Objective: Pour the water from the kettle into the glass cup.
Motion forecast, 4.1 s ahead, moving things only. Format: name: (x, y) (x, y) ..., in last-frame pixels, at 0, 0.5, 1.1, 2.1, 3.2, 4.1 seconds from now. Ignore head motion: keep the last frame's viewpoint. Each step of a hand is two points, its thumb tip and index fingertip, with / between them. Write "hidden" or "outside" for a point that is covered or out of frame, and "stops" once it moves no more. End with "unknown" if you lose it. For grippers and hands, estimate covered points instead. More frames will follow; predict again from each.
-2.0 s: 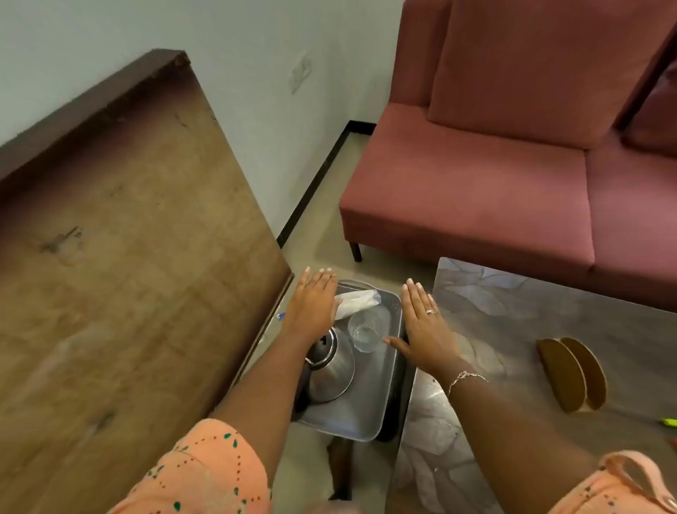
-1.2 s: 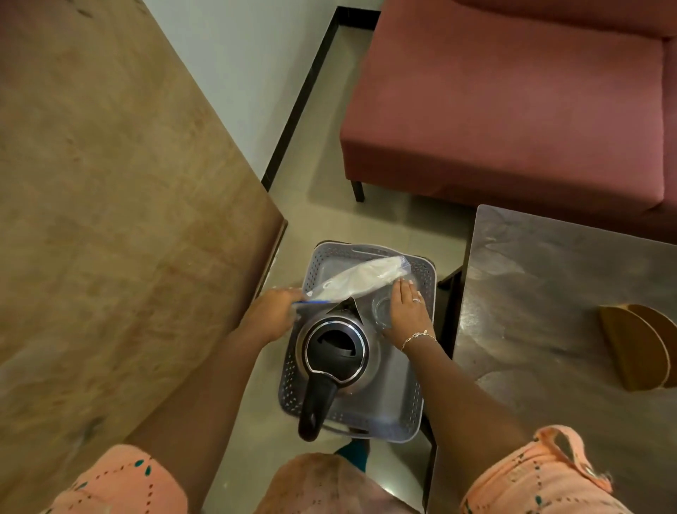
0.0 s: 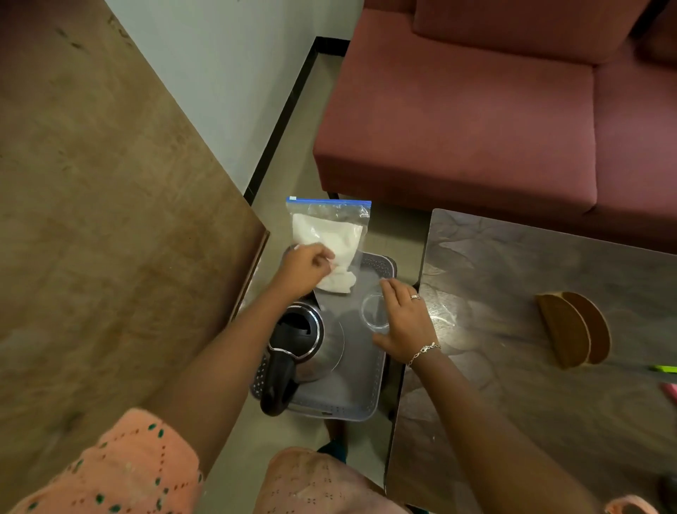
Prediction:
steel kettle with black handle: (303, 341) (303, 341) (303, 341) (312, 335) (551, 377) (611, 419)
clear glass cup: (379, 311) (414, 324) (429, 329) (457, 304) (637, 359) (625, 401)
clear plastic bag with blue zipper: (329, 242) (481, 462) stops
white tissue sheet: (330, 234) (336, 256) (336, 256) (336, 256) hidden hidden
left hand: (330, 265)/(333, 259) (411, 354)/(406, 340) (361, 361)/(337, 345) (290, 365)/(279, 351) outside/(654, 246) unknown
right hand: (371, 336)/(383, 281) (399, 358)/(421, 283) (406, 373)/(442, 300) (429, 346)/(472, 276) (606, 418)/(676, 330) (596, 462)/(668, 375)

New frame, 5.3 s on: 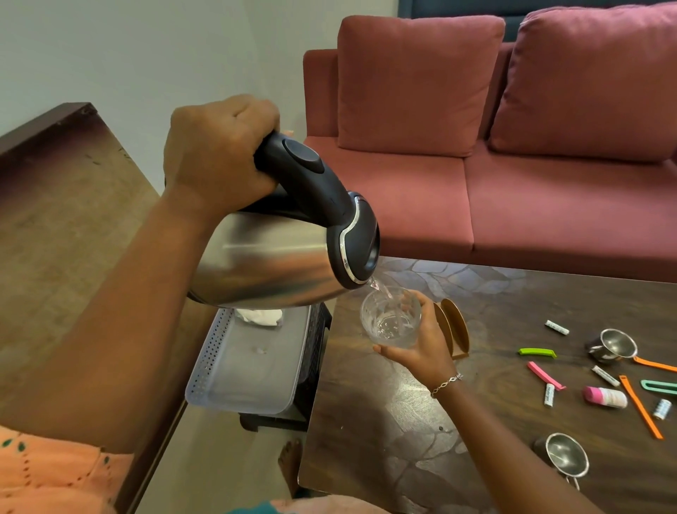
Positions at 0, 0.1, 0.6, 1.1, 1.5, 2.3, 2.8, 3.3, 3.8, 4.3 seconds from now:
steel kettle with black handle: (284, 248) (283, 249) (276, 249) (279, 249) (281, 249) (279, 254) (275, 253) (268, 258) (263, 259) (258, 260)
clear glass cup: (390, 317) (391, 318) (391, 321) (392, 321) (393, 321) (389, 323) (388, 326) (383, 328) (379, 327) (374, 326)
left hand: (278, 133)/(260, 141) (278, 133)/(260, 140) (280, 132)/(256, 140) (283, 133)/(260, 144) (289, 134)/(264, 142) (294, 143)/(268, 150) (294, 144)/(267, 150) (281, 144)/(260, 155) (274, 149)/(255, 158) (267, 153)/(250, 161)
right hand: (371, 348)/(401, 293) (371, 349)/(402, 295) (371, 352)/(402, 297) (372, 353)/(403, 298) (373, 353)/(404, 299) (370, 355)/(401, 301) (369, 358)/(398, 303) (363, 358)/(394, 305) (359, 360)/(389, 305) (355, 359)/(385, 304)

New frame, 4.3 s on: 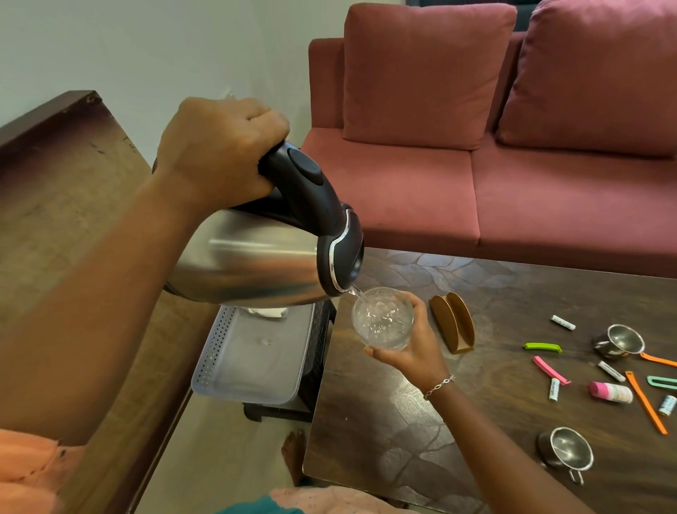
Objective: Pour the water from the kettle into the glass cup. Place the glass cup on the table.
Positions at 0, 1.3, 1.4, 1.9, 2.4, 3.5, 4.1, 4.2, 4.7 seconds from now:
steel kettle with black handle: (269, 249) (254, 288) (246, 295) (241, 310) (243, 328) (239, 340) stops
clear glass cup: (382, 318) (384, 296) (380, 295) (349, 284) (328, 273) (332, 289) (384, 301) (397, 305) (464, 313)
left hand: (279, 139)/(261, 147) (202, 213)/(199, 210) (200, 237)/(194, 228) (192, 307)/(186, 286) (211, 346)/(200, 331) (232, 316)/(218, 314) (358, 288)/(368, 297) (372, 290)/(380, 299) (466, 288)/(469, 302)
right hand: (362, 350)/(393, 296) (359, 327)/(389, 270) (356, 325)/(385, 268) (318, 314)/(343, 258) (291, 303)/(311, 248) (299, 316)/(321, 261) (359, 323)/(387, 270) (375, 327)/(402, 271) (465, 322)/(484, 264)

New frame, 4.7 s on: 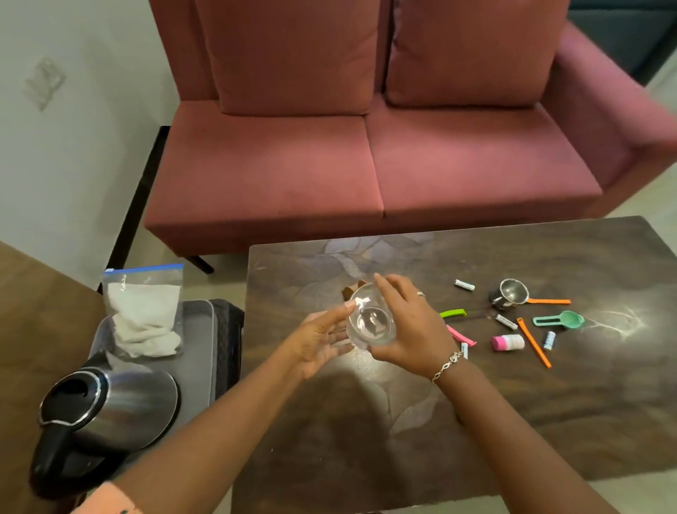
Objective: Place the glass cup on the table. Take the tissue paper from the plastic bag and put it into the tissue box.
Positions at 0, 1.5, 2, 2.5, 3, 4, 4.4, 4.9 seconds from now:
clear glass cup: (370, 317) (414, 276) stops
clear plastic bag with blue zipper: (145, 313) (145, 313) (145, 313) (145, 313) (145, 313) (91, 298) (133, 297) (198, 283)
white tissue sheet: (145, 303) (145, 303) (145, 303) (145, 303) (145, 303) (100, 300) (140, 299) (191, 287)
left hand: (361, 305)/(370, 313) (356, 320)/(360, 270) (316, 321)/(304, 272) (220, 330)/(203, 282) (115, 327)/(93, 291) (49, 306)/(30, 290) (68, 292)/(60, 275) (140, 259)/(128, 255)
right hand: (367, 341)/(377, 269) (409, 286)/(430, 256) (361, 294)/(376, 260) (249, 304)/(267, 265) (167, 317)/(192, 283) (117, 294)/(117, 294) (159, 263)/(152, 267) (280, 235)/(273, 210)

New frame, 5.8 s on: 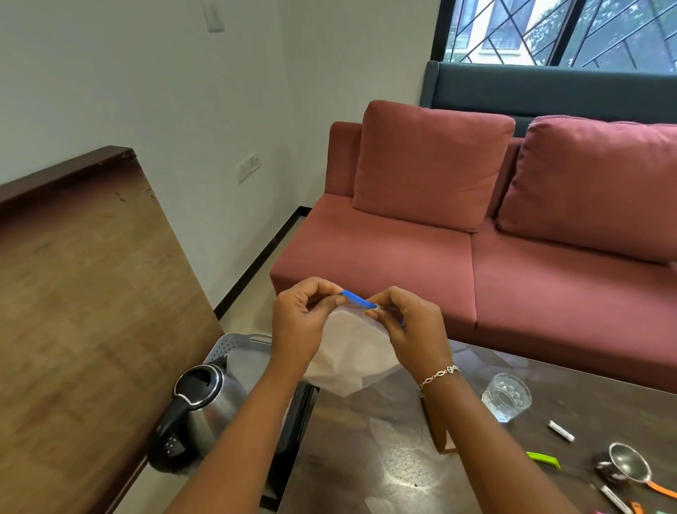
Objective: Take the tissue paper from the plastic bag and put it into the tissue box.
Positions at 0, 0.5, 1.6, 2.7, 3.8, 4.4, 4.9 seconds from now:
clear plastic bag with blue zipper: (351, 348) (359, 349) (374, 365) (372, 367) (364, 365) (357, 349) (349, 370)
white tissue sheet: (351, 341) (362, 347) (368, 388) (371, 386) (365, 359) (362, 349) (351, 352)
left hand: (338, 294)/(341, 295) (313, 297)/(308, 288) (375, 342)/(381, 336) (366, 341)/(373, 336) (335, 340)/(354, 320) (340, 340)/(362, 316) (336, 332)/(336, 330)
right hand: (374, 308)/(374, 308) (422, 309)/(422, 306) (383, 345)/(378, 342) (375, 348)/(376, 341) (390, 353)/(386, 349) (350, 370)/(376, 367) (357, 355)/(358, 364)

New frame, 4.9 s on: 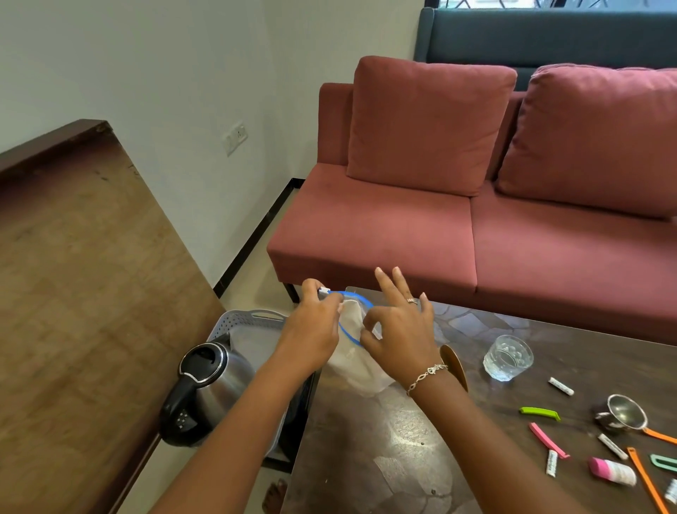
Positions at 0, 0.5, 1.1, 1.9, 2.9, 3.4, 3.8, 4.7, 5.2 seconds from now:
clear plastic bag with blue zipper: (354, 341) (368, 352) (364, 373) (356, 363) (327, 346) (316, 329) (270, 308) (236, 305) (299, 346)
white tissue sheet: (355, 323) (385, 306) (449, 274) (358, 321) (408, 334) (392, 321) (343, 310) (262, 282) (330, 336)
left hand: (339, 304)/(339, 302) (347, 314)/(340, 310) (330, 328)/(353, 322) (349, 322)/(347, 310) (290, 298)/(284, 296) (271, 288)/(274, 282) (222, 281)/(224, 277) (198, 294)/(199, 291) (256, 338)/(257, 337)
right hand: (362, 326)/(363, 335) (407, 285)/(407, 291) (461, 247)/(460, 246) (342, 328)/(347, 320) (403, 311)/(413, 308) (381, 298)/(391, 294) (319, 288)/(328, 285) (271, 289)/(280, 289) (347, 343)/(353, 342)

